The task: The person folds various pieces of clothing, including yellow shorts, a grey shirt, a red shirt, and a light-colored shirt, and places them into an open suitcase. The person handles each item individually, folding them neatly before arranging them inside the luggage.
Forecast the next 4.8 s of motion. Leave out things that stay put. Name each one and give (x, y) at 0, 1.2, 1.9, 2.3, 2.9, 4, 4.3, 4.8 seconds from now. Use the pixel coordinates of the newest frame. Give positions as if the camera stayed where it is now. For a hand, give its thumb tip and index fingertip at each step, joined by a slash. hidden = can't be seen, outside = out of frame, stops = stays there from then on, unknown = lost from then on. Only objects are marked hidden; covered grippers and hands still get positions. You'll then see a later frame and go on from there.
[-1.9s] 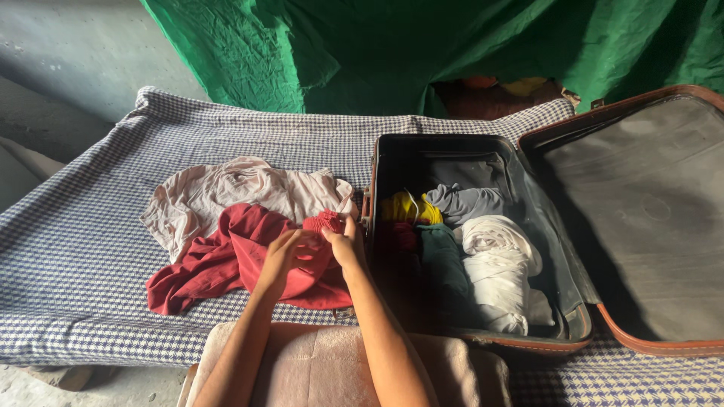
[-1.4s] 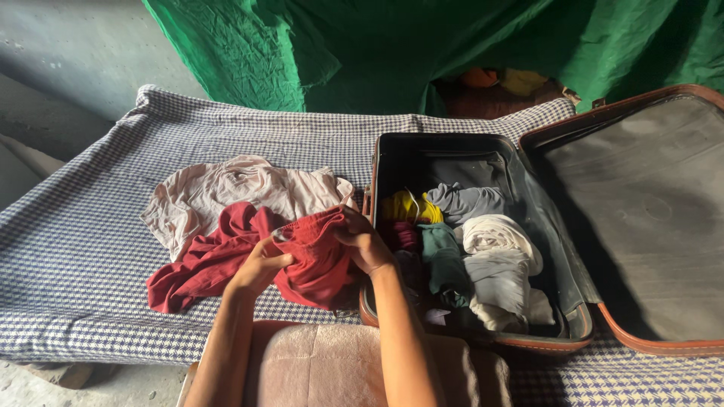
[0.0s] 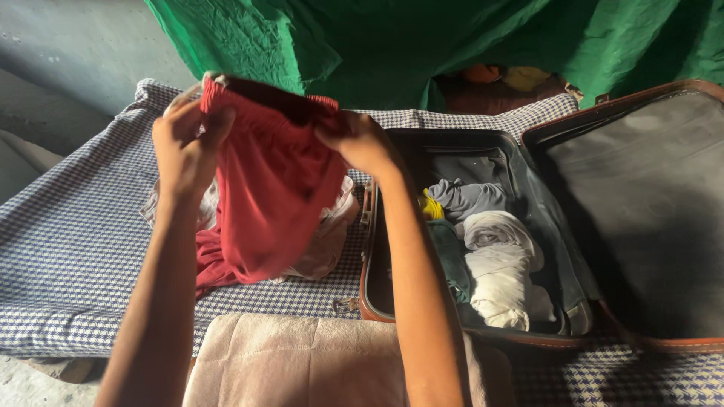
red trousers: (269, 187) (289, 260) (288, 252) stops
left hand: (230, 116)/(228, 103) (275, 223)/(276, 220) (272, 233)/(269, 216) (279, 233)/(272, 216) (258, 226)/(266, 222) (267, 229)/(262, 213) (266, 231)/(262, 217) (259, 222)/(259, 219)
right hand: (318, 128)/(319, 116) (361, 216)/(351, 216) (352, 225)/(349, 204) (354, 222)/(349, 203) (353, 216)/(347, 212) (345, 223)/(343, 212) (338, 226)/(333, 209) (343, 220)/(332, 217)

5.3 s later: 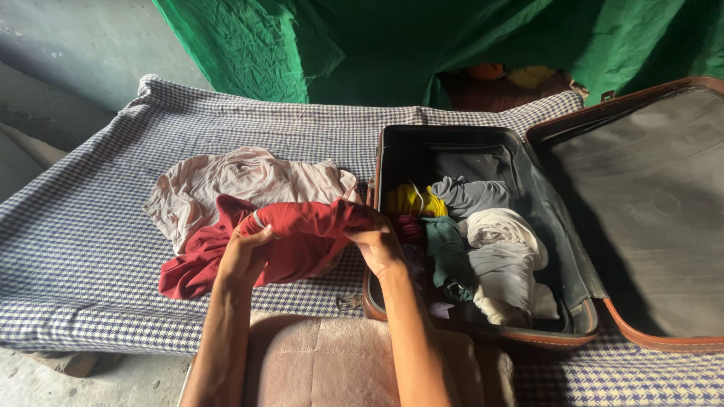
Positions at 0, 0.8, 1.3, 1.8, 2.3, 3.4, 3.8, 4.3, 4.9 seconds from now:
red trousers: (288, 240) (296, 148) (307, 234) (307, 235) (307, 237) (305, 234) (308, 226) (327, 160) (322, 228)
left hand: (270, 228)/(275, 216) (261, 85)/(250, 58) (270, 198)/(278, 194) (272, 213)/(279, 203) (275, 216)/(270, 203) (269, 212)/(283, 206) (273, 213)/(279, 198) (281, 129)/(271, 92) (271, 208)/(272, 186)
right hand: (345, 232)/(343, 202) (373, 105)/(386, 71) (355, 200)/(351, 176) (349, 208)/(362, 176) (354, 215)/(355, 192) (349, 217)/(349, 198) (361, 209)/(358, 192) (378, 120)/(386, 86) (364, 202)/(359, 179)

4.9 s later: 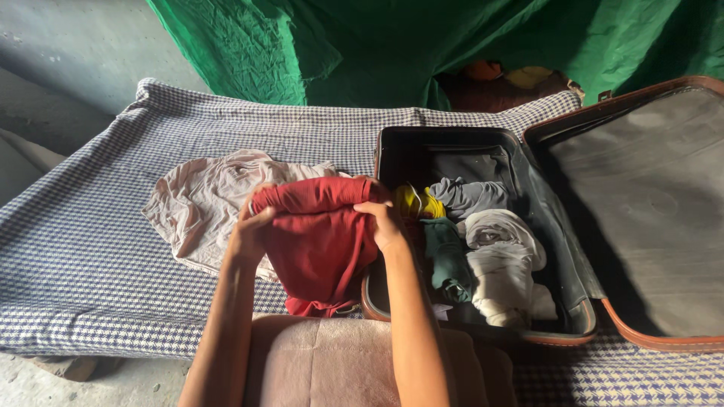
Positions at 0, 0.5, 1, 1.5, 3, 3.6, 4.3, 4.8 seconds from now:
red trousers: (320, 232) (320, 230) (319, 232) (321, 240) (317, 232) (298, 111) (304, 174) (309, 173)
left hand: (269, 212)/(271, 190) (276, 217)/(278, 199) (269, 217)/(270, 219) (283, 237)/(279, 204) (273, 222)/(274, 206) (267, 122)/(244, 66) (258, 156)/(249, 119) (241, 129)/(281, 134)
right hand: (363, 205)/(357, 182) (349, 213)/(353, 181) (358, 217)/(351, 198) (363, 224)/(359, 206) (358, 214)/(356, 197) (345, 112)/(355, 85) (348, 149)/(348, 125) (350, 152)/(351, 119)

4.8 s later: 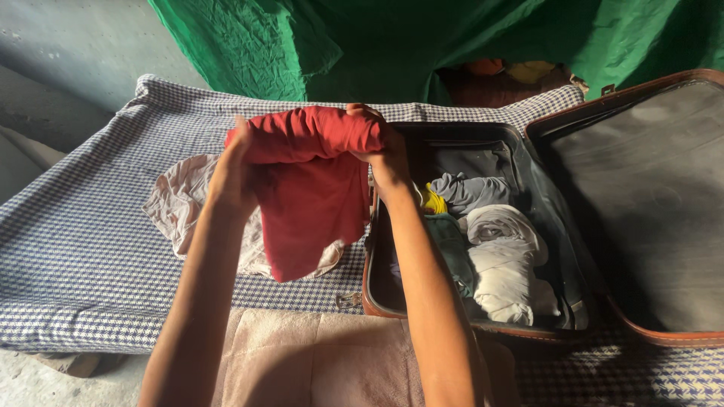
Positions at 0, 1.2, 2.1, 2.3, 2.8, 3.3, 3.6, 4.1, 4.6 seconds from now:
red trousers: (309, 167) (307, 161) (312, 154) (311, 157) (319, 154) (322, 155) (322, 174) (331, 174) (349, 202)
left hand: (240, 123)/(281, 128) (257, 147)/(281, 132) (257, 145)/(285, 130) (260, 136)/(285, 127) (286, 161)/(283, 140) (277, 156)/(304, 156) (270, 154)/(299, 153) (313, 193)/(302, 169) (295, 195)/(330, 190)
right hand: (351, 147)/(351, 113) (341, 165)/(350, 131) (333, 142)/(341, 120) (334, 163)/(346, 128) (363, 140)/(354, 130) (347, 164)/(342, 155) (342, 192)/(348, 164) (362, 170)/(354, 158) (353, 208)/(367, 179)

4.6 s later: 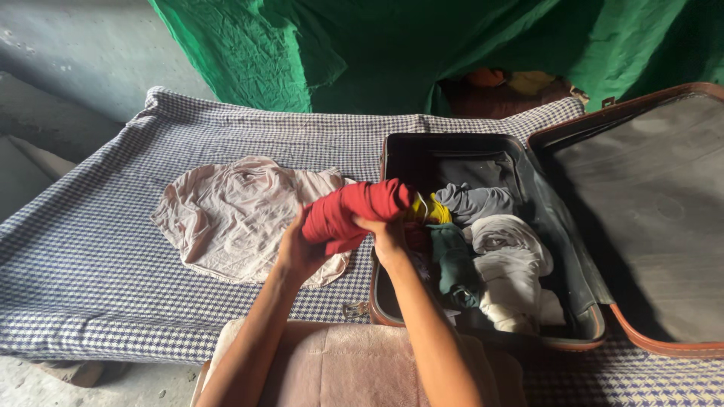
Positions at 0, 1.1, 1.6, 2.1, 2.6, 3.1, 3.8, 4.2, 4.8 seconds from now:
red trousers: (354, 211) (406, 211) (546, 211) (551, 240) (545, 258) (555, 264) stops
pale pink shirt: (253, 222) (253, 222) (253, 222) (253, 222) (253, 222) (253, 222) (271, 217) (288, 228) (273, 237)
left hand: (300, 205)/(334, 200) (398, 247)/(373, 219) (547, 296)/(532, 283) (555, 326)/(546, 290) (515, 291)/(516, 268) (309, 240)/(306, 232) (269, 270)/(271, 270) (309, 289)/(306, 300) (324, 264)/(319, 251)
right hand: (356, 218)/(370, 189) (408, 200)/(400, 198) (530, 208)/(536, 202) (534, 250)/(573, 224) (543, 231)/(547, 230) (414, 205)/(417, 197) (343, 249)/(343, 226) (348, 259)/(343, 248) (328, 253)/(319, 249)

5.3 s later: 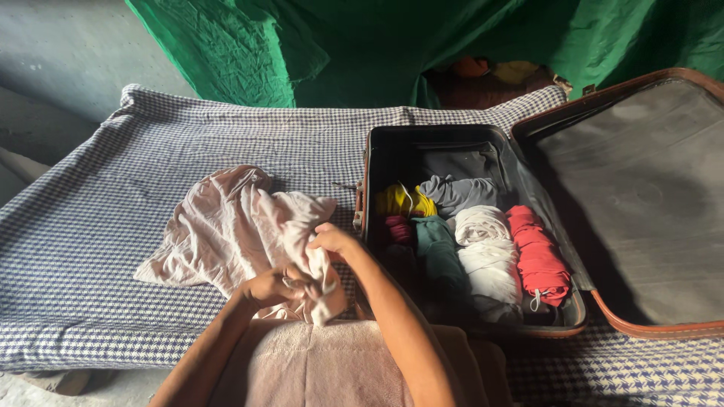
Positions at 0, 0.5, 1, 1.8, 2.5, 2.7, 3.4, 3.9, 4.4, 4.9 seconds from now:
pale pink shirt: (247, 239) (248, 249) (245, 244) (240, 251) (248, 252) (253, 249) (267, 246) (280, 250) (259, 258) (261, 264)
left hand: (302, 293)/(318, 293) (285, 231)/(282, 229) (277, 235)/(280, 235) (265, 257)/(272, 231) (261, 219)/(269, 195) (268, 236)/(266, 211) (264, 211)/(256, 183) (272, 253)/(275, 216) (229, 219)/(235, 206) (282, 234)/(280, 230)
right hand: (308, 243)/(313, 228) (310, 240)/(295, 237) (307, 234)/(306, 205) (292, 240)/(277, 240) (313, 208)/(311, 208) (352, 185)/(348, 177) (362, 168)/(331, 162) (377, 163)/(326, 161) (359, 208)/(356, 192) (312, 204)/(300, 194)

